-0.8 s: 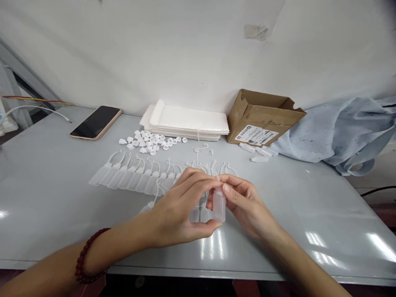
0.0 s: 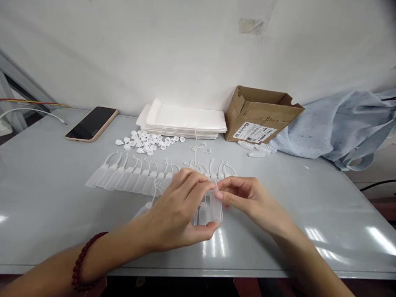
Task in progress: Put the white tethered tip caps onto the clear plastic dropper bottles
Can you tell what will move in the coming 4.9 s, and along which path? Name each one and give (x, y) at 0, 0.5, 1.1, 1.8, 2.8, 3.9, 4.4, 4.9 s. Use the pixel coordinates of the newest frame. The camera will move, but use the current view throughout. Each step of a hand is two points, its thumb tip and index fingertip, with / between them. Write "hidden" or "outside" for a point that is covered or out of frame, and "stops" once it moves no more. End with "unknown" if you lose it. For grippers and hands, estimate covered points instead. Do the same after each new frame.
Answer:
clear plastic dropper bottle: (216, 209) (215, 221) (212, 222) stops
clear plastic dropper bottle: (257, 154) (257, 154) (257, 154) (257, 154) (258, 156) (217, 183) (205, 188) (205, 192)
white tethered tip cap: (215, 191) (215, 206) (212, 207) stops
white tethered tip cap: hidden hidden hidden hidden (194, 143) (198, 170) (201, 180) (204, 184)
left hand: (215, 217)/(219, 191) (213, 228)/(213, 210) (211, 228)/(208, 211) (214, 232)/(209, 210) (190, 149)/(192, 151) (199, 169)/(198, 179) (199, 178)/(199, 181) (203, 179)/(206, 185)
right hand: (215, 196)/(215, 197) (215, 210)/(218, 215) (214, 210)/(215, 216) (213, 210)/(217, 217) (266, 163)/(252, 154) (219, 185)/(214, 174) (210, 194)/(207, 179) (210, 196)/(202, 181)

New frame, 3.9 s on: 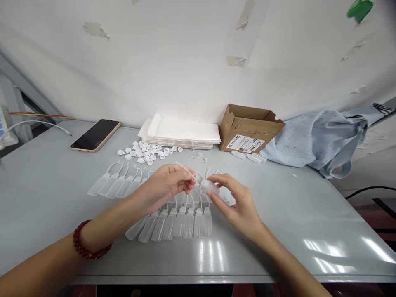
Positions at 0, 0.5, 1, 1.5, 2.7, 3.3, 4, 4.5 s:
clear plastic dropper bottle: (210, 187) (201, 192) (201, 195) (203, 195) (204, 199) (208, 205) (221, 225) (219, 228)
white tethered tip cap: (194, 177) (197, 186) (200, 190) (205, 188) (207, 190) (210, 190) (221, 207) (219, 210)
left hand: (196, 176)/(194, 185) (196, 184)/(195, 187) (199, 185)/(202, 191) (203, 192)/(205, 191) (198, 196)/(206, 198) (214, 218)/(212, 191) (228, 240)/(218, 215) (224, 240)/(212, 220)
right hand: (213, 191)/(209, 181) (206, 199)/(202, 185) (206, 201)/(198, 187) (206, 200)/(206, 188) (204, 203)/(209, 194) (211, 200)/(210, 194) (223, 215)/(230, 224) (221, 220)/(228, 229)

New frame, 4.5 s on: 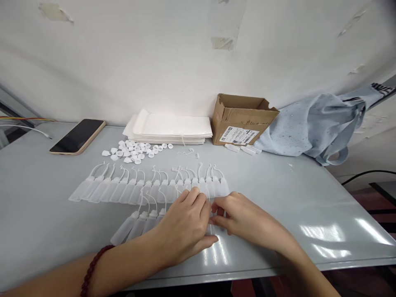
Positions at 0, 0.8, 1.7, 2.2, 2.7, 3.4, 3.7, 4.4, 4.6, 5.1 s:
clear plastic dropper bottle: (232, 148) (232, 148) (232, 148) (232, 147) (229, 154) (200, 179) (197, 186) (196, 187) stops
white tethered tip cap: hidden hidden (182, 143) (181, 135) (177, 143) (181, 175) (183, 179) (187, 180) (189, 182) (191, 183)
left hand: (217, 237)/(204, 218) (215, 238)/(202, 211) (178, 149)/(176, 157) (180, 137)/(181, 132) (178, 143)/(176, 147) (178, 170)/(181, 180) (185, 176)/(184, 187) (187, 176)/(187, 182) (187, 178)/(188, 184) (192, 185)/(191, 184)
right hand: (213, 218)/(220, 227) (209, 218)/(217, 224) (240, 156)/(238, 153) (235, 157)/(230, 150) (232, 156)/(232, 158) (206, 183)/(206, 176) (202, 191)/(203, 183) (200, 193)/(201, 188) (200, 194)/(201, 188) (198, 197)/(201, 188)

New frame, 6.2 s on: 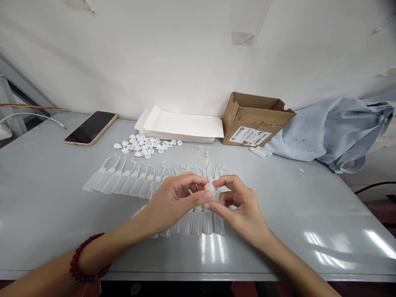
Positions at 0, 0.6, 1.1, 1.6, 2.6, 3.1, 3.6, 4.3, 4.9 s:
clear plastic dropper bottle: (211, 194) (212, 199) (210, 195) (213, 194) (223, 196) (234, 221) (231, 225) (229, 224) (227, 224)
white tethered tip cap: (209, 188) (213, 191) (208, 187) (212, 184) (221, 182) (232, 202) (230, 208) (226, 209) (225, 207)
left hand: (212, 192)/(215, 191) (214, 196)/(216, 198) (211, 190)/(210, 193) (202, 198)/(215, 180) (224, 207)/(229, 192) (236, 229)/(240, 215) (233, 232)/(234, 221) (230, 229)/(228, 223) (231, 231)/(227, 219)
right hand: (205, 204)/(216, 190) (202, 208)/(208, 189) (205, 204)/(207, 184) (210, 197)/(211, 187) (220, 192)/(223, 190) (235, 217)/(238, 220) (234, 221)/(237, 228) (229, 217)/(227, 223) (230, 217)/(228, 221)

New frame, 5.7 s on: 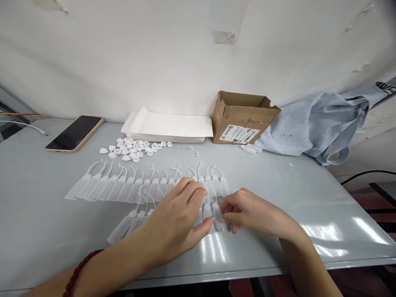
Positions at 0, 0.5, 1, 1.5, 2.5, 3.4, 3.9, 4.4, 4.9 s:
clear plastic dropper bottle: (248, 149) (248, 149) (248, 149) (247, 149) (242, 157) (199, 194) (199, 191) (197, 196) (198, 198)
white tethered tip cap: hidden hidden hidden (188, 147) (181, 153) (191, 187) (195, 185) (197, 188) (199, 190)
left hand: (208, 213)/(210, 201) (204, 205)/(204, 190) (194, 191)/(192, 181) (183, 149)/(185, 151) (180, 151)/(181, 156) (190, 184)/(193, 184) (193, 188)/(197, 186) (197, 191)/(199, 192) (196, 194)/(200, 192)
right hand: (222, 218)/(226, 225) (216, 214)/(229, 229) (220, 208)/(234, 224) (250, 153)/(249, 152) (238, 159)/(237, 149) (201, 197)/(195, 178) (201, 195)/(195, 179) (195, 202)/(193, 189) (193, 202)/(199, 194)

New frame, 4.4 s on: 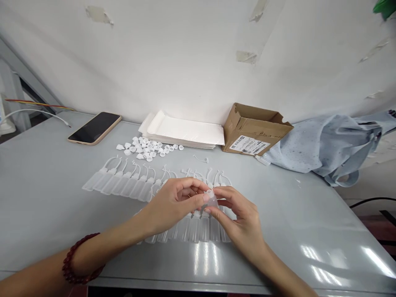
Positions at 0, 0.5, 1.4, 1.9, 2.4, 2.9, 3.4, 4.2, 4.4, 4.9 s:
clear plastic dropper bottle: (211, 201) (212, 204) (239, 218) (242, 233) (236, 233) (233, 234) (230, 232) (235, 231) stops
white tethered tip cap: (210, 194) (211, 196) (236, 200) (239, 221) (235, 221) (232, 219) (229, 216) stops
left hand: (212, 196)/(213, 197) (210, 200)/(213, 197) (234, 230)/(236, 210) (240, 244)/(234, 225) (237, 243)/(228, 225) (233, 246)/(224, 226) (235, 254)/(224, 222) (222, 214)/(209, 192) (212, 173)/(199, 168) (206, 159)/(208, 164)
right hand: (208, 207)/(208, 194) (207, 207)/(212, 199) (238, 208)/(241, 217) (242, 229)/(251, 237) (237, 228)/(245, 238) (235, 227)/(240, 236) (234, 226)/(239, 234) (239, 216)/(247, 228) (251, 183)/(252, 193) (261, 166)/(258, 158)

